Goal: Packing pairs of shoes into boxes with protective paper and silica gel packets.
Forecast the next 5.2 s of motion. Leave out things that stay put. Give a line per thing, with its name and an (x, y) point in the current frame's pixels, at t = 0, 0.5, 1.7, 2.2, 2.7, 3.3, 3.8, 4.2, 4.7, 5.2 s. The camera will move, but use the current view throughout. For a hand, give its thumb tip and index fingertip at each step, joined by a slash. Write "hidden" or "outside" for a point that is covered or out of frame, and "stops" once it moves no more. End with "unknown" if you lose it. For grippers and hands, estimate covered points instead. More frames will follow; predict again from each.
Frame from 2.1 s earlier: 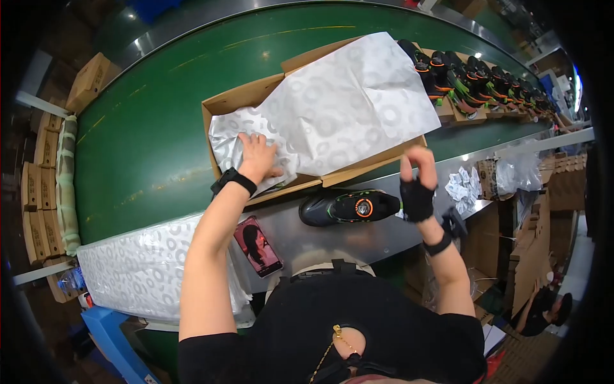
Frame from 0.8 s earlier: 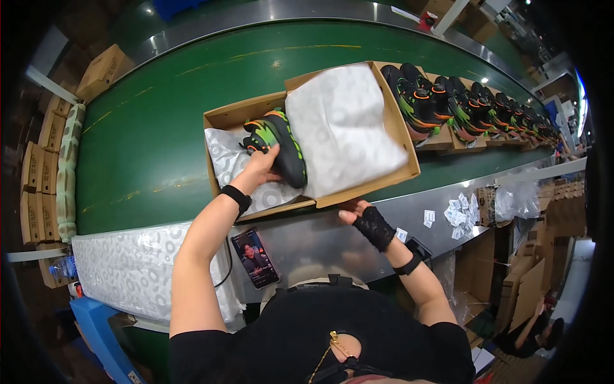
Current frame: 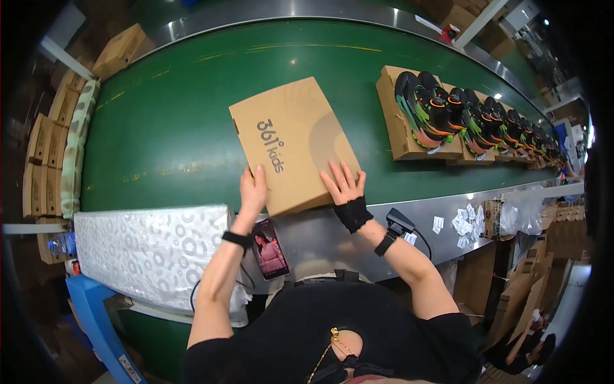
brown cardboard shoe box: (296, 146) (310, 145) hidden hidden hidden hidden hidden hidden hidden hidden
brown cardboard shoe box: (414, 120) (414, 120) (414, 120) (407, 116) (382, 147) (365, 151) (354, 144) (357, 132) (377, 166) (377, 166)
black and green sneaker: (420, 110) (420, 110) (365, 232) (359, 259) stops
black and green sneaker: (444, 102) (444, 102) (367, 195) (345, 230) stops
small white silica gel packet: (410, 238) (410, 238) (410, 238) (410, 238) (410, 238) (420, 219) (324, 161) (324, 161) (324, 161) hidden
white patterned wrapping paper: hidden hidden hidden hidden hidden (173, 272) (166, 265) (156, 274) (292, 167) (366, 126)
left hand: (261, 166)/(262, 164) (263, 152)/(277, 153) (326, 228)/(317, 217) (370, 217)/(357, 218) (356, 206)/(342, 190) (277, 231)/(276, 229) (186, 264)/(175, 260) (108, 296)/(104, 290) (356, 107)/(335, 85) (283, 174)/(269, 160)
right hand: (338, 187)/(325, 174) (362, 179)/(353, 163) (401, 221)/(404, 217) (406, 151)/(403, 127) (448, 169)/(454, 152) (420, 218)/(421, 217) (351, 192)/(337, 185) (358, 182)/(345, 179) (358, 134)/(363, 105) (468, 115)/(473, 115)

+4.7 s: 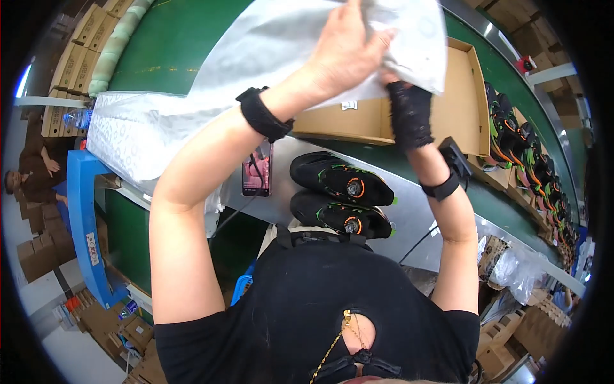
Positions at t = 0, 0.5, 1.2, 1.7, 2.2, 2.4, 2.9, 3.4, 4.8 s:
brown cardboard shoe box: (393, 104) (393, 104) (393, 104) (393, 104) (393, 104) (393, 104) (393, 104) (393, 104) (341, 70)
black and green sneaker: (341, 215) (341, 215) (340, 214) (319, 127) hidden hidden hidden hidden hidden
black and green sneaker: (342, 179) (342, 179) (342, 179) (342, 179) (342, 179) (342, 179) (354, 175) (317, 115) hidden
white patterned wrapping paper: (288, 53) (397, 75) (399, 84) (395, 74) (369, 46) (368, 59) (373, 67) (373, 67) hidden
left hand: (380, 33)/(369, 13) (303, 98)/(295, 83) (270, 88)/(274, 88) (248, 89)/(250, 91) (325, 102)/(318, 84) (338, 103)/(335, 92) (337, 172)/(343, 133) (307, 139)/(311, 115) (293, 72)/(309, 79)
right hand: (384, 74)/(400, 53) (511, 136)/(517, 139) (375, 237)/(376, 229) (372, 148)/(375, 163) (306, 118)/(310, 106) (377, 118)/(386, 103) (391, 182)/(390, 178) (373, 160)/(372, 136) (392, 122)/(378, 97)

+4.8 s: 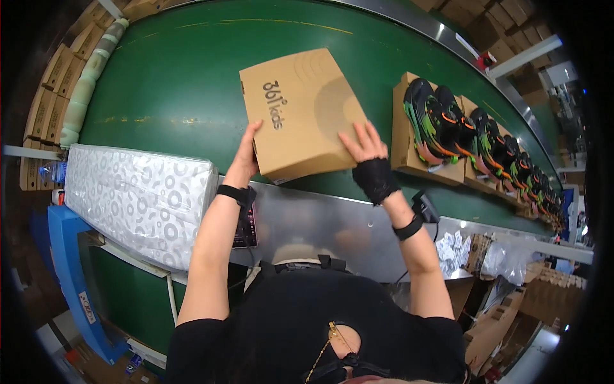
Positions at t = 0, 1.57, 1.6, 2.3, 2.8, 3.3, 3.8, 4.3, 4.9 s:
brown cardboard shoe box: (427, 134) (427, 134) (427, 134) (389, 127) (384, 131) (405, 135) (376, 137) (360, 145) (360, 145)
black and green sneaker: (427, 123) (322, 254) (326, 257) (334, 252) stops
black and green sneaker: (454, 119) (333, 220) (333, 225) (334, 216) stops
small white silica gel packet: hidden hidden hidden hidden hidden (426, 240) (418, 231) (408, 209) (301, 152)
left hand: (258, 122)/(274, 124) (322, 207)/(315, 195) (332, 209)/(324, 197) (363, 196)/(361, 164) (354, 188)/(349, 158) (364, 181)/(375, 162) (289, 166)/(276, 150) (169, 212)/(157, 205) (116, 218)/(117, 219)
right hand: (359, 155)/(343, 134) (360, 230)/(364, 226) (356, 236)/(360, 233) (392, 190)/(411, 161) (384, 195)/(410, 167) (412, 195)/(425, 184) (413, 228)/(420, 221) (408, 207)/(410, 204) (322, 180)/(324, 163)

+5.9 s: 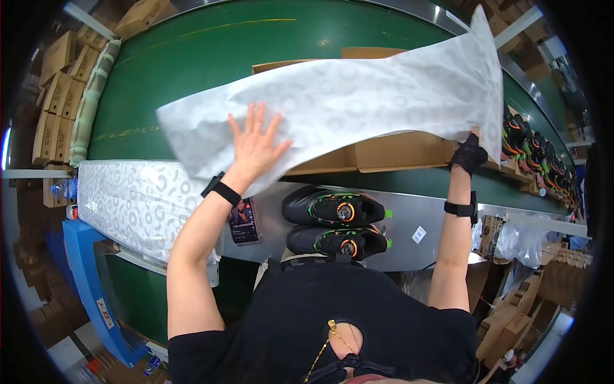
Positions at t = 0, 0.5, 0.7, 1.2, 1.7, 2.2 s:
black and green sneaker: (336, 242) (336, 242) (330, 240) (301, 115) hidden hidden
white patterned wrapping paper: (341, 106) (363, 111) (361, 109) (347, 106) (332, 109) (330, 114)
left hand: (288, 140)/(276, 111) (212, 132)/(200, 141) (217, 134)/(219, 133) (207, 117)/(210, 110) (303, 147)/(302, 123) (319, 222)/(320, 182)
right hand: (475, 127)/(472, 135) (383, 241)/(391, 230) (361, 254)/(366, 250) (304, 127)/(309, 121) (349, 145)/(354, 133) (359, 224)/(361, 216)

